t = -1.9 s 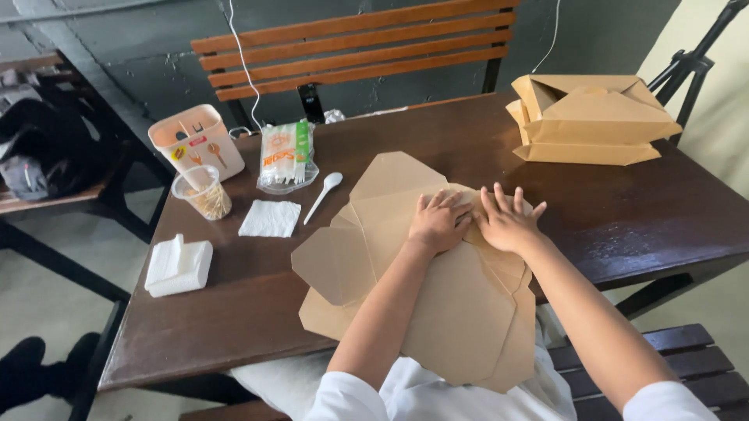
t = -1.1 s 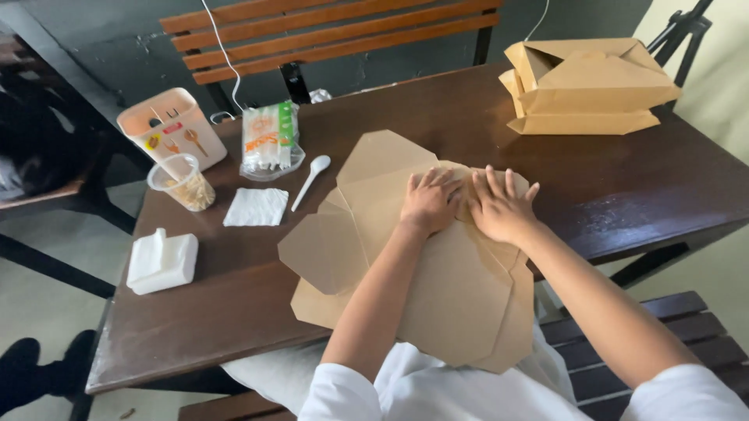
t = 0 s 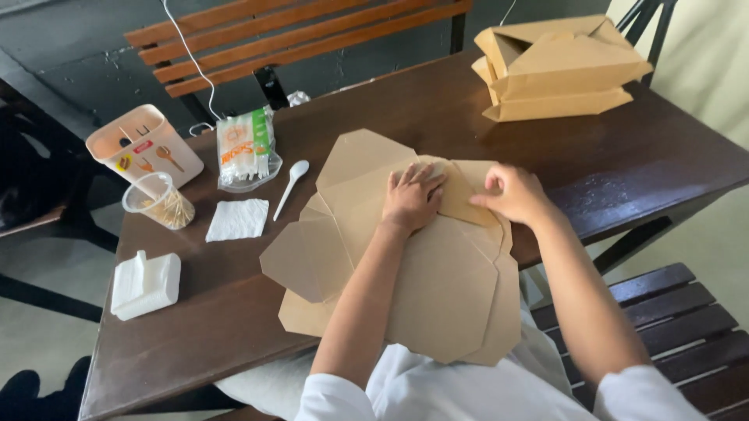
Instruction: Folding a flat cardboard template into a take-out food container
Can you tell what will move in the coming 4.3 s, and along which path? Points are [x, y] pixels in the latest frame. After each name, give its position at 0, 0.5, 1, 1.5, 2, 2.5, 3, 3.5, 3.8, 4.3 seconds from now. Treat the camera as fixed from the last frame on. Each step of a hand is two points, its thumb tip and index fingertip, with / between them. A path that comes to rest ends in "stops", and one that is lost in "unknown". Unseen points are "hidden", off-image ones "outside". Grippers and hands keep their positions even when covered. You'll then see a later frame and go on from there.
right hand: [471, 200]/[488, 188] [454, 184]/[474, 174] [465, 192]/[486, 188] [452, 177]/[472, 174] [480, 201]/[484, 203] [465, 173]/[464, 178] [482, 207]/[483, 210] [456, 168]/[455, 172] [475, 190]/[474, 194] [466, 180]/[465, 184]

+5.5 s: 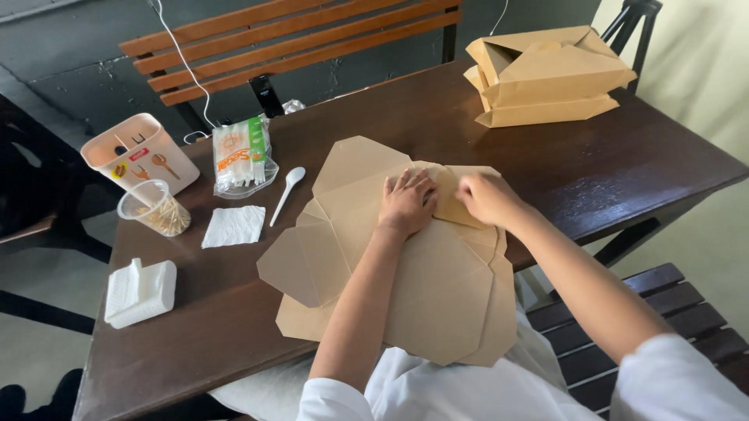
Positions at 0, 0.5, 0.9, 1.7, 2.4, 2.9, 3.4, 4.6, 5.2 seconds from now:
right hand: [461, 195]/[462, 199] [460, 188]/[462, 194] [462, 194]/[463, 198] [459, 194]/[460, 197] [451, 189]/[453, 192] [443, 173]/[445, 175] [475, 213]/[477, 216] [447, 175]/[447, 177] [468, 207]/[472, 211]

